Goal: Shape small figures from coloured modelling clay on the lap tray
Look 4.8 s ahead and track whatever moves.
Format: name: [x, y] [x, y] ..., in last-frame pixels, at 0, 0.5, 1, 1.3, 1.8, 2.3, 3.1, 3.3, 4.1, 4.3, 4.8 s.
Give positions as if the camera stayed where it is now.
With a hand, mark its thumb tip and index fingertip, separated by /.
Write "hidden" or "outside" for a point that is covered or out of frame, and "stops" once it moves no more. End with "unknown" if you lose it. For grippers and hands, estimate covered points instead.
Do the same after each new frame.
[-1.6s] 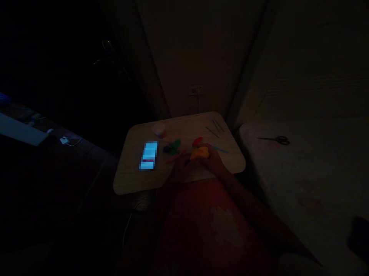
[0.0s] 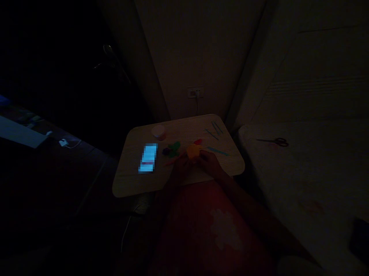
orange modelling clay: [193, 151] [195, 155] [193, 155] [193, 155] [194, 156] [194, 164] [192, 168] [193, 166] [195, 161] stops
left hand: [194, 158]/[198, 158] [193, 159]/[195, 163] [193, 159]/[195, 159] [193, 160]/[193, 162] [194, 163]/[194, 161] [194, 159]/[194, 159] [193, 160]/[191, 165] [191, 158]/[192, 164] [194, 160]/[191, 166] [192, 159]/[191, 166] [193, 158]/[192, 161]
right hand: [194, 158]/[194, 159] [196, 158]/[195, 161] [193, 161]/[199, 164] [195, 160]/[195, 162] [196, 156]/[193, 155] [194, 160]/[193, 161] [193, 159]/[194, 163] [195, 158]/[196, 163] [199, 152]/[199, 155] stops

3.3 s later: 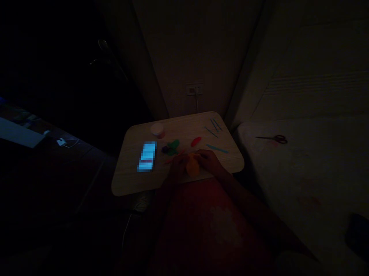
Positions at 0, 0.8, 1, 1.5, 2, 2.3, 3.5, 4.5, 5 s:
orange modelling clay: [193, 164] [195, 159] [193, 159] [192, 158] [192, 156] [190, 154] [188, 157] stops
left hand: [190, 156]/[191, 162] [193, 158]/[191, 164] [191, 157]/[190, 163] [192, 156]/[191, 158] [194, 162]/[190, 156] stops
right hand: [194, 156]/[195, 160] [198, 150]/[198, 153] [197, 150]/[198, 154] [198, 151]/[199, 156] [195, 152]/[196, 155] [194, 155]/[195, 154] [193, 158]/[197, 154] [194, 154]/[198, 153] [193, 155]/[193, 158]

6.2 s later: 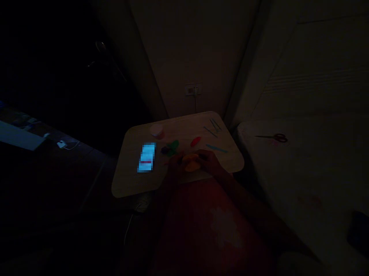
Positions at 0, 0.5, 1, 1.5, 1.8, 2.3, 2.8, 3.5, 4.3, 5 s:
orange modelling clay: [192, 162] [193, 158] [196, 162] [198, 158] [197, 162] [196, 163] [194, 160] [197, 158] [196, 156] [193, 162]
left hand: [190, 159]/[188, 159] [191, 157]/[191, 159] [194, 161]/[195, 164] [194, 158]/[193, 162] [194, 158]/[193, 163] [191, 157]/[188, 161] [187, 154]/[189, 155] [191, 157]/[192, 164] [188, 157]/[185, 161] [187, 155]/[186, 158]
right hand: [192, 158]/[192, 158] [195, 155]/[195, 156] [194, 158]/[195, 160] [196, 154]/[195, 153] [194, 157]/[194, 158] [193, 156]/[193, 157] [194, 156]/[193, 155] [193, 161]/[194, 148] [196, 154]/[198, 147] [193, 158]/[195, 154]

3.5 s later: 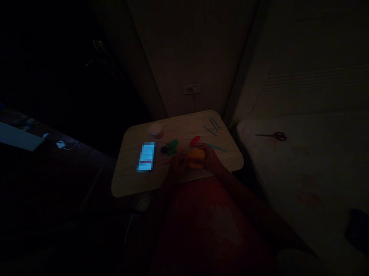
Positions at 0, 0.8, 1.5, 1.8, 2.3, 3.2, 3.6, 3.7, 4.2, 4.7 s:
orange modelling clay: [196, 157] [196, 155] [193, 162] [189, 160] [190, 164] [187, 161] [188, 160] [188, 164] stops
left hand: [190, 157]/[192, 163] [188, 156]/[184, 160] [186, 154]/[186, 157] [187, 154]/[185, 154] [192, 160]/[190, 160] [188, 155]/[185, 155] [188, 155]/[185, 153] [188, 156]/[186, 154] [188, 157]/[188, 158] [190, 158]/[186, 148]
right hand: [192, 161]/[193, 147] [195, 153]/[197, 146] [193, 158]/[195, 153] [191, 158]/[194, 156] [192, 157]/[194, 158] [194, 156]/[194, 157] [192, 157]/[193, 155] [192, 158]/[194, 157] [190, 160]/[194, 159] [191, 158]/[191, 156]

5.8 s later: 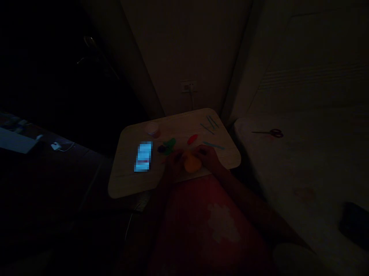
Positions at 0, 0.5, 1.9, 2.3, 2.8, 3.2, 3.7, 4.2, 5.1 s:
orange modelling clay: [192, 163] [192, 166] [186, 160] [188, 160] [184, 162] [188, 151] [192, 156] [187, 152] [184, 152]
left hand: [188, 155]/[187, 154] [190, 158]/[187, 164] [187, 156]/[186, 156] [186, 155]/[185, 156] [182, 151]/[181, 155] [189, 156]/[187, 158] [192, 160]/[191, 161] [188, 155]/[186, 158] [189, 158]/[185, 156]
right hand: [192, 153]/[194, 155] [190, 155]/[191, 158] [189, 157]/[191, 159] [188, 162]/[193, 163] [188, 158]/[192, 164] [193, 149]/[194, 155] [190, 157]/[190, 156] [190, 155]/[189, 153] [188, 159]/[187, 158]

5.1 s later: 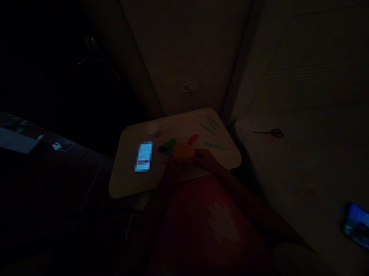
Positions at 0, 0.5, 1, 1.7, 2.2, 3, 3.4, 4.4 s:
orange modelling clay: [184, 152] [182, 153] [183, 154] [191, 153] [191, 157] [191, 159] [191, 162] [192, 164]
right hand: [188, 159]/[187, 158] [188, 161]/[186, 159] [189, 160]/[189, 161] [197, 146]/[198, 151] [192, 153]/[194, 155] [191, 154]/[193, 156] [191, 156]/[190, 157] [192, 154]/[194, 158]

